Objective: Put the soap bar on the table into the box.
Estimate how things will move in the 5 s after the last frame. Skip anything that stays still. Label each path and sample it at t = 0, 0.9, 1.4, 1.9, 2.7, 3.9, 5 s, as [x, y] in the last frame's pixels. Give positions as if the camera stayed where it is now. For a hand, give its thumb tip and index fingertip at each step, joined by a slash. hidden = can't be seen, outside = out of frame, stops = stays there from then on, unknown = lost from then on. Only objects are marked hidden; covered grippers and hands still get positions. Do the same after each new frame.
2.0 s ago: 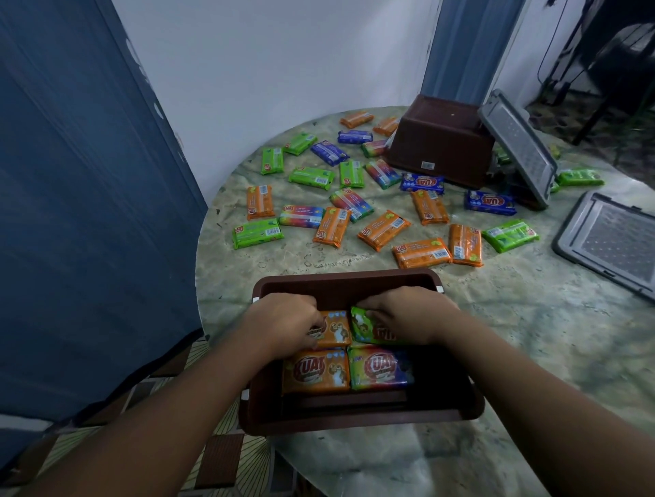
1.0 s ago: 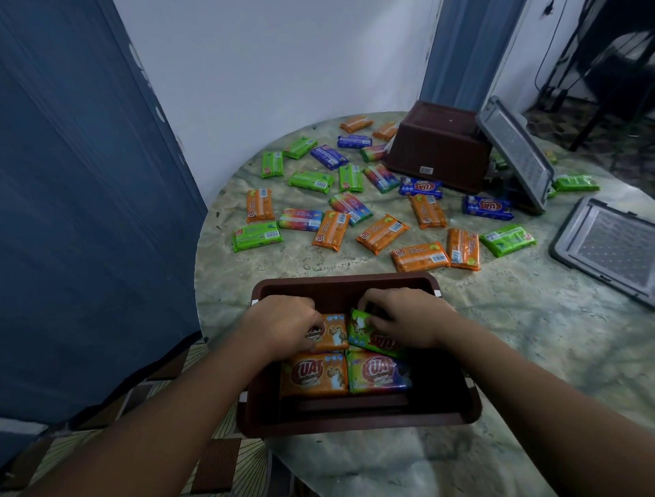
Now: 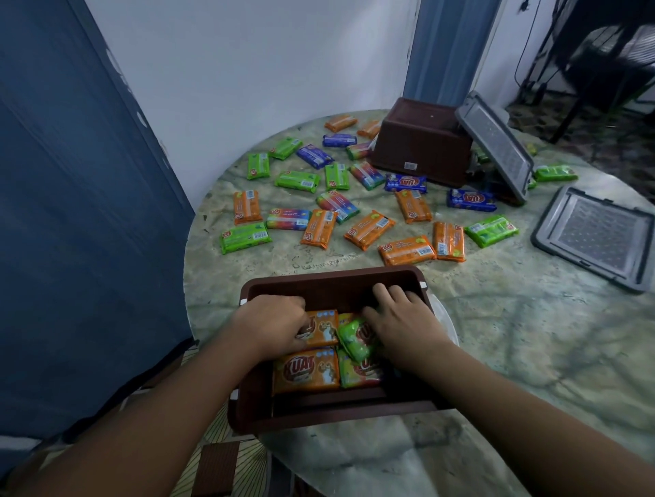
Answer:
open brown plastic box: [345, 350] [345, 351] [336, 336] [287, 292] [277, 283] stops
orange soap bar: [312, 329] [261, 277] stops
green soap bar: [360, 337] [293, 269] stops
green soap bar: [245, 238] [245, 238] [245, 238] [245, 238] [245, 238] [257, 199] [248, 293]
orange soap bar: [319, 229] [319, 229] [319, 229] [319, 229] [319, 229] [321, 205] [298, 286]
left hand: [308, 340]/[293, 335] [305, 297]/[292, 268] [302, 283]/[283, 272] [267, 248]/[253, 240] [258, 223]/[251, 243] [270, 220]/[251, 190] [258, 304]/[266, 274]
right hand: [371, 337]/[364, 305] [354, 295]/[362, 260] [353, 275]/[351, 258] [315, 246]/[315, 227] [290, 227]/[313, 235] [301, 215]/[343, 200] [310, 310]/[297, 262]

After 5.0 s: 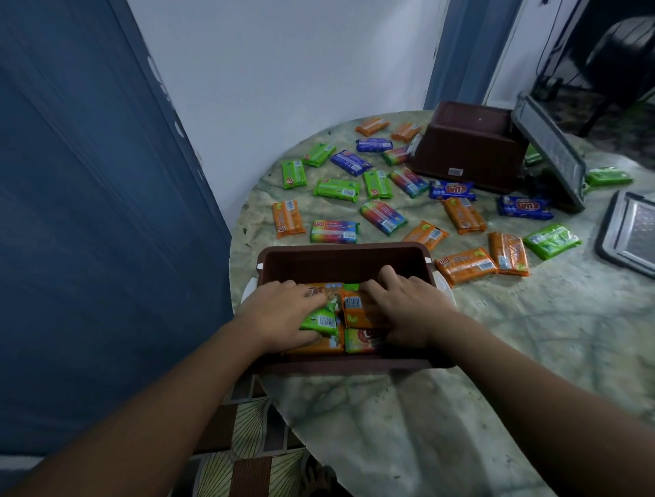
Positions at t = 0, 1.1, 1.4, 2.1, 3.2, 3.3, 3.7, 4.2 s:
green soap bar: [313, 319] [315, 330] stops
orange soap bar: [365, 309] [365, 316] [361, 316] [363, 330] [364, 320] [363, 323] [363, 332] [364, 334]
left hand: [325, 330]/[328, 296] [317, 347]/[325, 300] [319, 351]/[329, 304] [321, 350]/[330, 303] [322, 348]/[329, 305] [322, 348]/[329, 305] [323, 348]/[327, 307] [322, 349]/[323, 315]
right hand: [381, 335]/[362, 282] [374, 336]/[363, 289] [366, 337]/[360, 294] [365, 337]/[352, 300] [363, 324]/[361, 272] [361, 328]/[355, 281] [374, 327]/[344, 299] [369, 352]/[354, 303]

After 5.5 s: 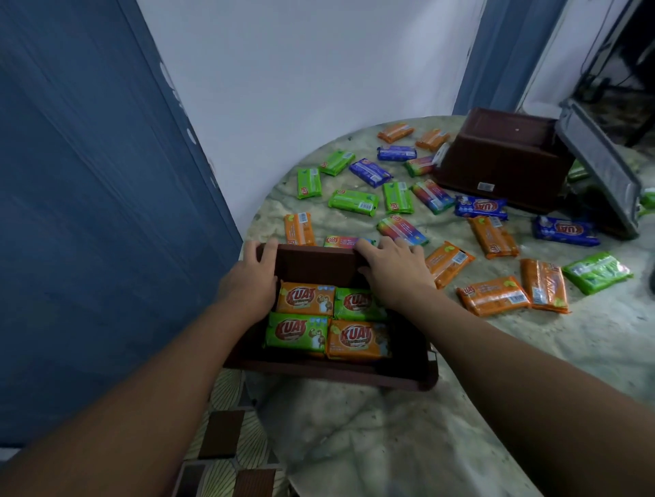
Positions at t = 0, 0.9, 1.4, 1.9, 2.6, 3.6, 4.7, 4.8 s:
open brown plastic box: [333, 318] [324, 306] stops
orange soap bar: [299, 230] [300, 233] [302, 240] [304, 192] [307, 283] [307, 288] [314, 293] [314, 290]
rainbow soap bar: [348, 243] [341, 244] [349, 252] [347, 206] [355, 291] [354, 297] stops
left hand: [276, 274]/[273, 242] [294, 215]/[309, 215] [290, 231]/[313, 224] [312, 211]/[302, 183] [307, 297]/[310, 273] [300, 305]/[320, 264] [319, 300]/[328, 272] [322, 294]/[328, 269]
right hand: [361, 264]/[361, 247] [330, 239]/[341, 237] [344, 253]/[351, 237] [325, 215]/[350, 195] [343, 308]/[346, 261] [347, 308]/[348, 264] [347, 309]/[350, 274] [347, 309]/[352, 276]

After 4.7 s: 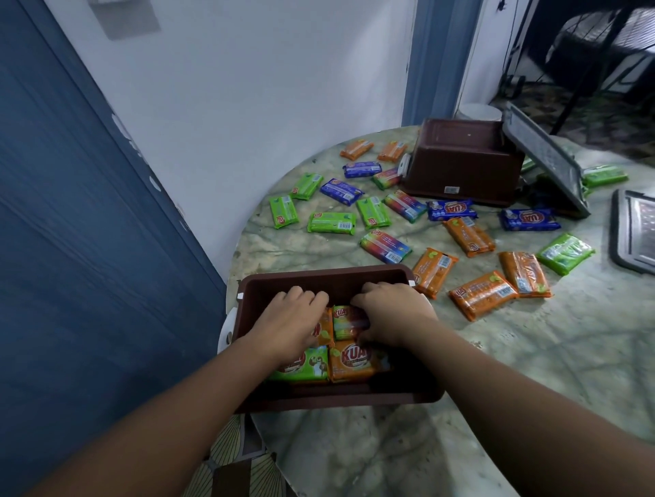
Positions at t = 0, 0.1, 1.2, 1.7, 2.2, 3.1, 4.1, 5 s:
rainbow soap bar: [354, 322] [354, 321] [345, 306] [347, 317] [345, 322] hidden hidden hidden
orange soap bar: [433, 273] [433, 273] [433, 273] [433, 273] [433, 273] [451, 262] [433, 237] [300, 329]
orange soap bar: [483, 294] [483, 294] [483, 294] [483, 294] [483, 294] [477, 298] [462, 285] [349, 322]
left hand: [321, 332]/[325, 301] [324, 326]/[326, 299] [303, 329]/[314, 311] [303, 327]/[311, 311] [302, 325]/[313, 311] [457, 271]/[452, 267] [459, 257]/[422, 224] [305, 356]/[298, 306]
right hand: [352, 336]/[347, 299] [352, 336]/[349, 301] [346, 302]/[350, 301] [347, 325]/[343, 290] [352, 334]/[333, 294] [493, 303]/[483, 277] [464, 299]/[474, 274] [350, 349]/[350, 297]

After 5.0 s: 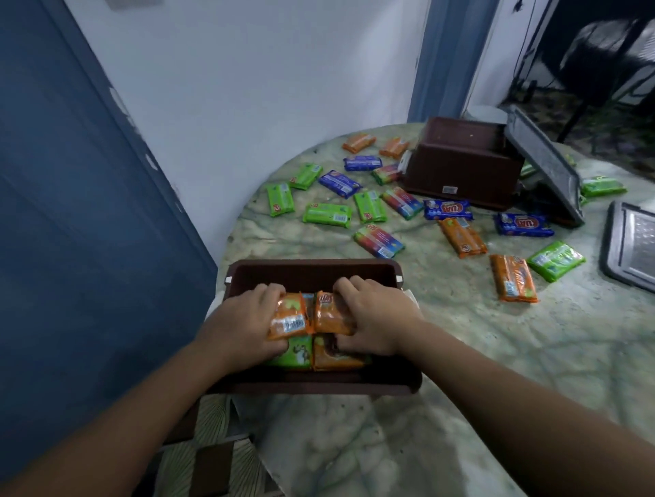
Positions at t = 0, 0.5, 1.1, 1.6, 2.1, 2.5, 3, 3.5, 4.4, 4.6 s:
open brown plastic box: [315, 327] [315, 327] [315, 327] [315, 327] [315, 327] [315, 327] [315, 327] [315, 327] [314, 306] [316, 291]
orange soap bar: [288, 317] [300, 322] [290, 342] [290, 343] [289, 342] [289, 342] [289, 342] [288, 343] [283, 282] [283, 282]
orange soap bar: [336, 313] [338, 324] [338, 327] [338, 327] [336, 326] [342, 339] [340, 346] [337, 345] [344, 314] [344, 314]
left hand: [289, 343]/[286, 294] [290, 336]/[297, 319] [298, 322]/[305, 303] [286, 365]/[302, 314] [297, 363]/[300, 317] [293, 365]/[297, 320] [294, 360]/[299, 317] [299, 359]/[298, 318] [294, 253]/[280, 240] [298, 241]/[285, 228]
right hand: [333, 339]/[337, 288] [337, 349]/[334, 300] [335, 350]/[334, 299] [335, 350]/[333, 298] [333, 323]/[349, 323] [331, 319]/[324, 308] [330, 354]/[318, 319] [331, 366]/[321, 315] [343, 262]/[355, 246] [345, 251]/[356, 237]

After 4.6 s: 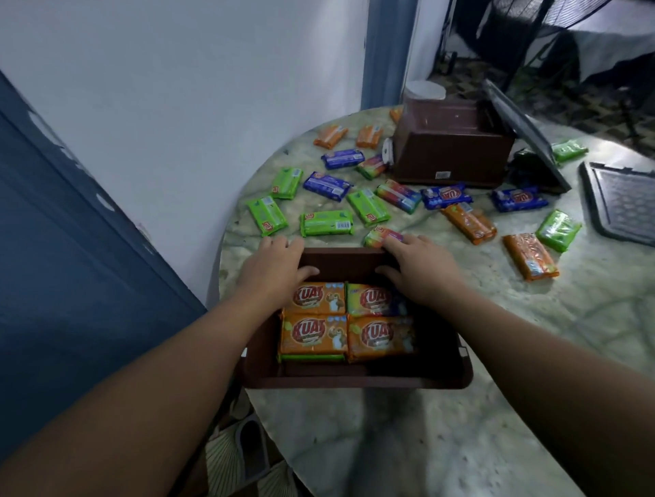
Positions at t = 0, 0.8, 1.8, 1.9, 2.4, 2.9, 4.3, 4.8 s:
open brown plastic box: [355, 320] [348, 302] stops
green soap bar: [326, 222] [326, 222] [336, 222] [337, 225] [335, 193] [323, 239] [322, 271] [322, 274]
rainbow soap bar: [383, 238] hidden [379, 241] [379, 242] [374, 195] [373, 240] [364, 279] [363, 282]
left hand: [318, 266]/[297, 252] [322, 252]/[304, 232] [330, 239]/[332, 208] [333, 238]/[331, 210] [345, 212]/[325, 180] [328, 264]/[315, 219] [324, 252]/[329, 244] [326, 257]/[327, 250]
right hand: [376, 267]/[382, 248] [370, 255]/[382, 238] [382, 248]/[388, 239] [384, 248]/[389, 235] [363, 208]/[387, 184] [367, 264]/[377, 216] [362, 293]/[357, 248] [363, 294]/[358, 251]

